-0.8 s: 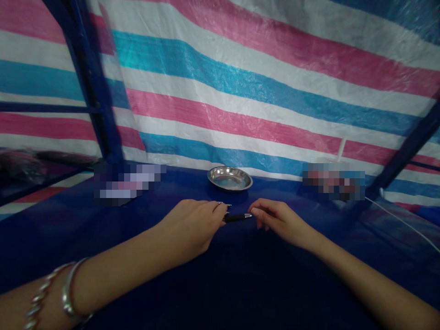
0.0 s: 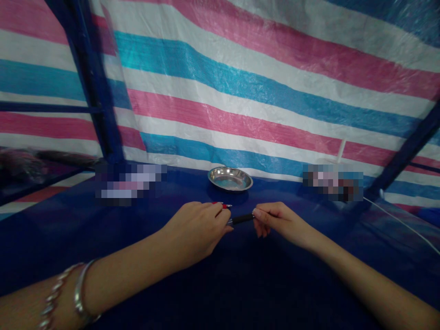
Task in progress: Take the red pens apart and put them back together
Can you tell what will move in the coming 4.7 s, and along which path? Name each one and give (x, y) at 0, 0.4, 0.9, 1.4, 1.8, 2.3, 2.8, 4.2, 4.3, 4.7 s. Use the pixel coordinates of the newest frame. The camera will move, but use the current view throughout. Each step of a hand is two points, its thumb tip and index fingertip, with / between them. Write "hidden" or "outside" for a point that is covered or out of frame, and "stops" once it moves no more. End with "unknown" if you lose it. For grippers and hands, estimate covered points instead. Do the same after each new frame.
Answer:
black pen: (239, 219) (236, 217) (237, 215) (236, 214) (236, 216) (235, 213) (234, 215) (228, 228) stops
left hand: (229, 228)/(227, 222) (227, 223)/(224, 221) (227, 221)/(224, 220) (226, 220)/(223, 220) (227, 222)/(224, 220) (225, 219)/(221, 221) (224, 221)/(222, 220) (210, 218)/(210, 215) (209, 219)/(211, 216) (201, 224)/(218, 216)
right hand: (253, 212)/(257, 233) (252, 216)/(254, 226) (250, 217)/(252, 216) (250, 218)/(253, 218) (253, 209)/(255, 228) (250, 216)/(249, 215) (252, 213)/(252, 215) (262, 215)/(270, 218) (261, 214)/(268, 218) (259, 212)/(265, 218)

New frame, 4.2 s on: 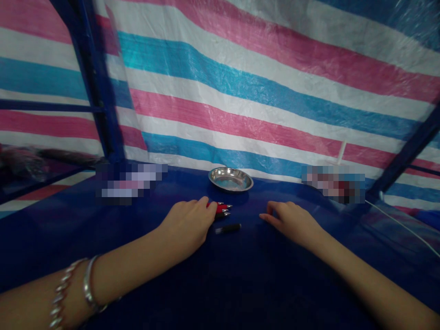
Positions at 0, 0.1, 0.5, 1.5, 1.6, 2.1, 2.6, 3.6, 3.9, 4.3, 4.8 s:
black pen: (221, 215) (221, 215) (223, 213) (239, 218) (238, 218) (237, 218) (237, 220) (234, 236) (234, 235) (233, 233) (233, 231)
left hand: (211, 217)/(212, 215) (210, 218)/(212, 216) (203, 223)/(220, 215) (229, 224)/(229, 219) (229, 223)/(228, 219) (227, 222)/(225, 224) (228, 225)/(224, 227) (224, 239)/(223, 237) (223, 238)/(224, 237) stops
right hand: (263, 215)/(270, 218) (262, 215)/(269, 218) (260, 212)/(266, 219) (252, 214)/(257, 229) (252, 214)/(257, 229) (250, 220)/(253, 223) (250, 219)/(253, 223) (247, 228)/(249, 227) (247, 228)/(248, 227) (247, 228)/(248, 228) (248, 235)/(247, 230)

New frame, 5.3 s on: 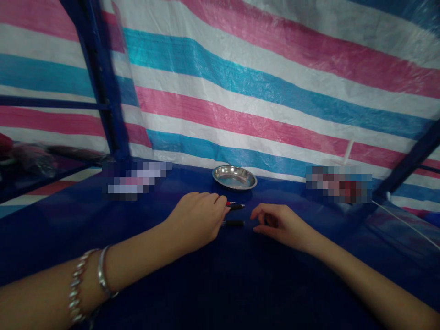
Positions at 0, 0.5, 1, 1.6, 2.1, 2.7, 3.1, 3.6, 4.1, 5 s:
black pen: (232, 207) (231, 217) (231, 217) (231, 217) (231, 217) (232, 217) (236, 211) (245, 211) stops
left hand: (227, 210)/(221, 211) (219, 217)/(223, 211) (219, 215)/(224, 210) (227, 216)/(222, 209) (218, 204)/(216, 207) (222, 217)/(221, 216) (224, 214)/(224, 212) (234, 214)/(232, 212) stops
right hand: (256, 230)/(252, 222) (264, 207)/(262, 209) (264, 213)/(263, 210) (273, 218)/(265, 216) (275, 216)/(267, 215) (271, 211)/(267, 212) (264, 208)/(262, 211) (263, 208)/(267, 223) (259, 215)/(260, 214) (263, 208)/(263, 220)

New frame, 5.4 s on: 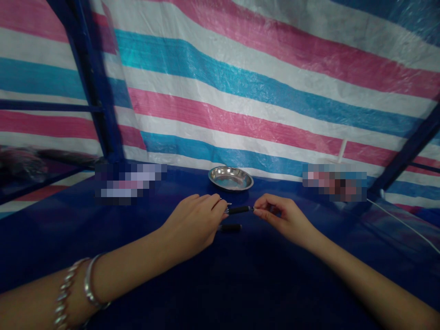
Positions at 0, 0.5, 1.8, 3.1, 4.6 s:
black pen: (236, 210) (224, 215) (227, 219) stops
red pen: (217, 212) (217, 212) (217, 212) (217, 212) (236, 214)
left hand: (224, 214)/(222, 214) (208, 216)/(214, 215) (201, 214)/(209, 210) (204, 216)/(204, 213) (223, 219)/(224, 218)
right hand: (255, 212)/(255, 214) (261, 212)/(266, 220) (266, 217)/(277, 222) (261, 214)/(266, 217) (252, 213)/(254, 227)

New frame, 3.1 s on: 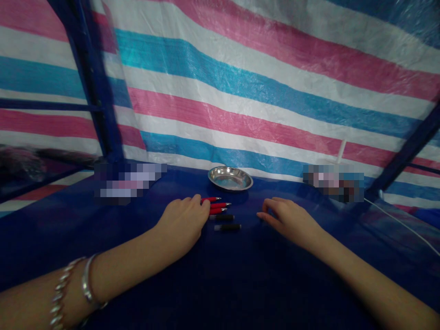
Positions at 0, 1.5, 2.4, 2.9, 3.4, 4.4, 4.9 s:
red pen: (215, 212) (236, 214) (236, 213) (236, 218) (232, 222) stops
left hand: (203, 216)/(204, 213) (222, 218)/(224, 218) (227, 216)/(222, 219) (227, 221)/(223, 218) (221, 225)/(218, 224) (220, 213)/(220, 213) (222, 216)/(221, 216)
right hand: (260, 214)/(265, 217) (252, 213)/(254, 226) (252, 216)/(254, 223) (250, 217)/(253, 225) (248, 222)/(251, 227) (252, 221)/(251, 221) (249, 225)/(245, 224)

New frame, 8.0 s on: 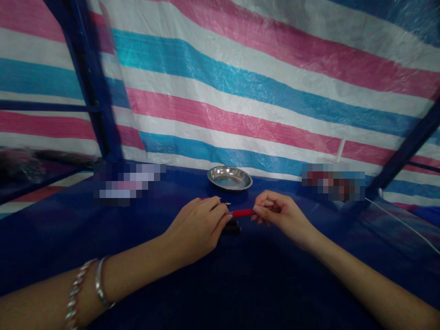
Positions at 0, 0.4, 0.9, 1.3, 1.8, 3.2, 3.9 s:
red pen: (240, 214) (235, 209) (225, 208) (223, 212) (225, 215) stops
left hand: (229, 216)/(228, 217) (225, 212)/(222, 215) (219, 209)/(214, 209) (215, 210)/(212, 211) (213, 213)/(214, 212) (213, 212)/(217, 203) (214, 211)/(219, 204)
right hand: (253, 209)/(256, 210) (253, 212)/(255, 210) (259, 212)/(255, 214) (260, 214)/(254, 216) (259, 213)/(254, 217) (263, 219)/(258, 222) (263, 219)/(258, 221)

